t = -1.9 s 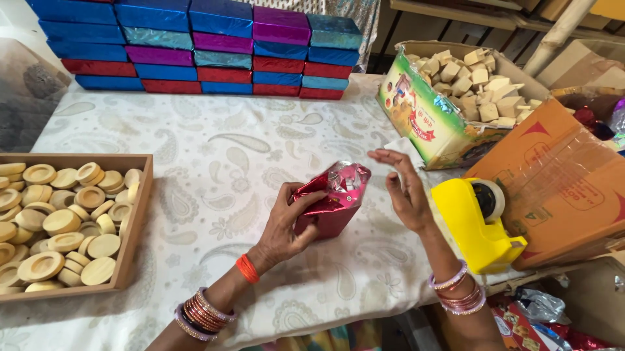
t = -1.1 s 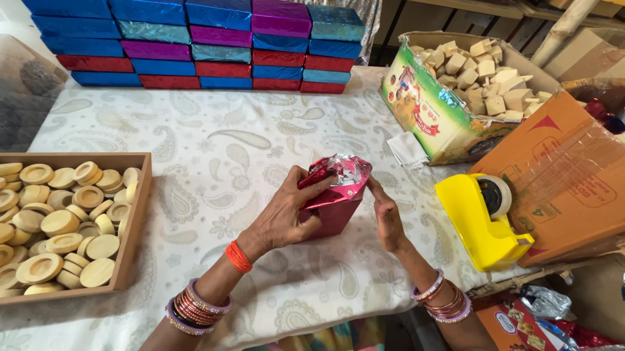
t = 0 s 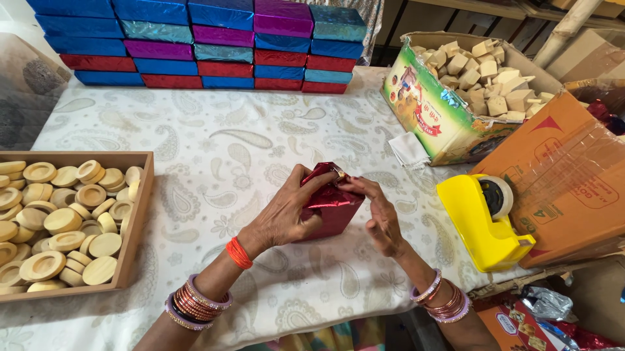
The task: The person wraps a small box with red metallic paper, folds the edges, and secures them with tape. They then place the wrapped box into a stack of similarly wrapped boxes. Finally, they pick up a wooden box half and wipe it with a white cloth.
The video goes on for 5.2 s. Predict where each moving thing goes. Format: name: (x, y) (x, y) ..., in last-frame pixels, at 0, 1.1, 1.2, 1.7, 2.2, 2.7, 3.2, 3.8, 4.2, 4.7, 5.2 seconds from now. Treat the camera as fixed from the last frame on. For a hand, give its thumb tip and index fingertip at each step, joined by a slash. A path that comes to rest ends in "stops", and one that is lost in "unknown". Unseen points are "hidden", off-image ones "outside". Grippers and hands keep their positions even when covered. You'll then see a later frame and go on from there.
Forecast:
small box wrapped in red metallic paper: (331, 202) (331, 202) (331, 203) (333, 202) (336, 201) (334, 200) (335, 201) (332, 204) (330, 206) (328, 207) (329, 216)
left hand: (315, 221)/(333, 172) (315, 225)/(334, 178) (315, 224)/(334, 179) (316, 224)/(332, 180) (316, 225)/(333, 177) (317, 222)/(297, 173) (315, 222)/(324, 194) (322, 220)/(330, 199) (321, 219)/(330, 201) (318, 227)/(327, 202) (321, 232)/(338, 212)
right hand: (369, 223)/(355, 178) (342, 168)/(337, 159) (341, 171)/(337, 160) (340, 156)/(347, 141) (379, 185)/(363, 169) (375, 228)/(361, 175) (359, 226)/(363, 175) (359, 228)/(358, 191) (354, 230)/(345, 200) (350, 224)/(348, 218) (350, 232)/(352, 230)

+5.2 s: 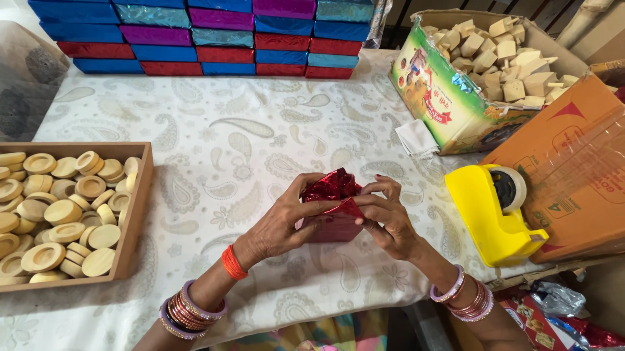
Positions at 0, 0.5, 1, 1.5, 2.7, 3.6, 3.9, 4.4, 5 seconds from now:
left hand: (324, 224)/(341, 203) (318, 224)/(342, 208) (322, 222)/(344, 209) (328, 219)/(344, 205) (322, 217)/(332, 185) (323, 215)/(328, 186) (322, 213)/(326, 185) (324, 216)/(328, 185) (326, 214)/(322, 178)
right hand: (354, 223)/(356, 221) (367, 213)/(360, 210) (344, 197)/(336, 160) (347, 196)/(336, 187) (347, 200)/(338, 191) (344, 194)/(330, 191) (353, 198)/(331, 195) (341, 196)/(332, 190) (341, 195)/(332, 171)

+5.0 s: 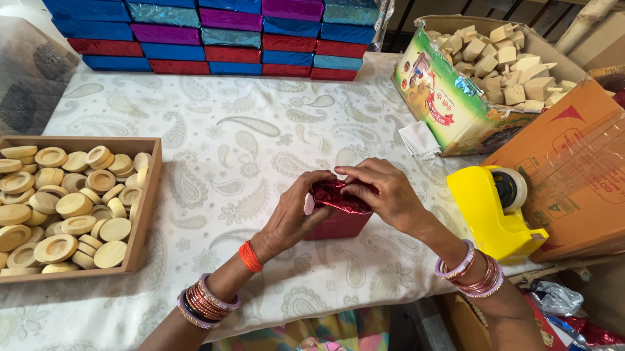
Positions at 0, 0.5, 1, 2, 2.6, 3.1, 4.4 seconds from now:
left hand: (332, 211)/(328, 175) (332, 212)/(335, 174) (329, 212)/(337, 180) (331, 218)/(345, 199) (345, 236)/(348, 212) (340, 225)/(350, 204) (326, 190)/(330, 206)
right hand: (347, 192)/(339, 168) (347, 189)/(340, 179) (347, 196)/(341, 188) (362, 216)/(364, 208) (365, 224)/(368, 218) (367, 197)/(364, 189) (357, 190)/(355, 186)

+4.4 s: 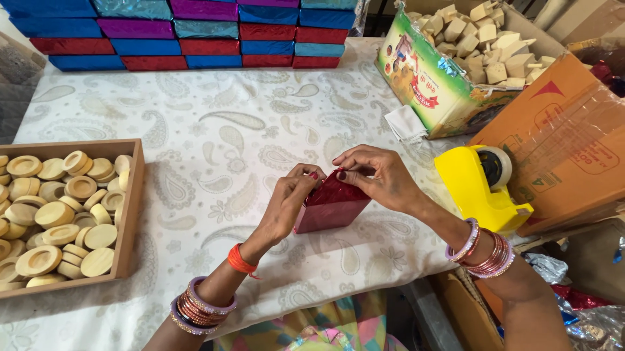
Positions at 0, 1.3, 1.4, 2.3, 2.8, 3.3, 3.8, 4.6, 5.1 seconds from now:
small box wrapped in red metallic paper: (332, 204) (327, 208) (326, 209) (331, 214) (333, 226) (318, 218) (307, 194) stops
left hand: (311, 179)/(317, 195) (322, 198)/(316, 190) (322, 201)/(317, 192) (318, 213)/(319, 205) (315, 212)/(320, 214) (297, 218)/(283, 204) (297, 197)/(277, 186) (316, 222)/(282, 185) (316, 222)/(285, 186)
right hand: (342, 177)/(341, 173) (347, 183)/(344, 179) (346, 189)/(343, 184) (341, 201)/(337, 194) (341, 218)/(336, 211) (338, 238)/(336, 230) (325, 226)/(323, 219) (322, 219)/(316, 198) (322, 222)/(313, 195)

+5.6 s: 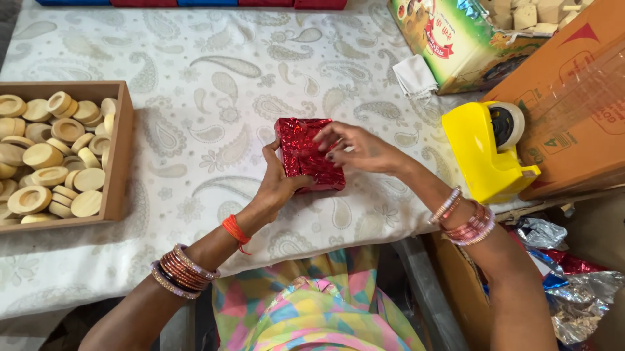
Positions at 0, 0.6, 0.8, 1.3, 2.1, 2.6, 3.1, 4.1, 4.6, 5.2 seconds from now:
small box wrapped in red metallic paper: (309, 154) (312, 146) (314, 144) (313, 144) (312, 145) (314, 145) (313, 146) (309, 142) stops
left hand: (310, 178)/(282, 142) (312, 171)/(283, 133) (312, 175)/(283, 133) (311, 173)/(284, 132) (310, 174)/(282, 133) (310, 174)/(284, 134) (310, 174)/(284, 134) (311, 169)/(279, 128) stops
right hand: (328, 161)/(317, 145) (566, 139)/(568, 135) (546, 162)/(540, 156) (527, 168)/(522, 161) (538, 186)/(547, 168) (531, 191)/(542, 177) (528, 187)/(546, 174) (468, 182)/(462, 177) (346, 175)/(338, 174) (329, 160)/(320, 156)

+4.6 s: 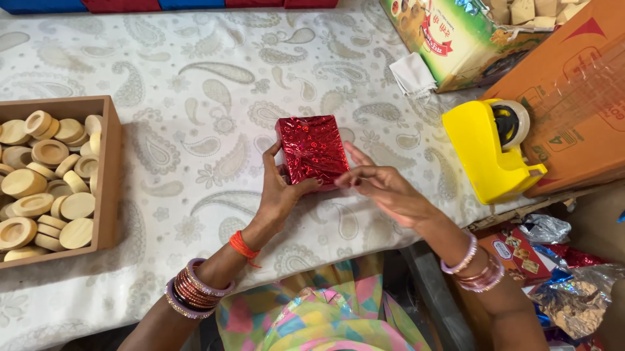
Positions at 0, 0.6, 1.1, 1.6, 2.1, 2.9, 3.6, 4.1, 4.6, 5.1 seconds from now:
small box wrapped in red metallic paper: (312, 153) (310, 153) (310, 153) (310, 153) (309, 153) (311, 153) (313, 154) (310, 151) (324, 122) (313, 134)
left hand: (317, 182)/(280, 142) (316, 182)/(280, 142) (317, 182)/(280, 143) (319, 182)/(281, 143) (319, 180)/(280, 143) (320, 182)/(280, 141) (314, 180)/(280, 142) (309, 172)/(278, 143) (274, 148)/(269, 139) (285, 146)/(269, 125)
right hand: (354, 187)/(345, 186) (335, 172)/(325, 168) (331, 174)/(323, 167) (328, 175)/(322, 167) (326, 178)/(322, 164) (322, 172)/(335, 125) (326, 167)/(338, 126) (325, 182)/(315, 159) (354, 112)/(362, 83) (340, 114)/(335, 110)

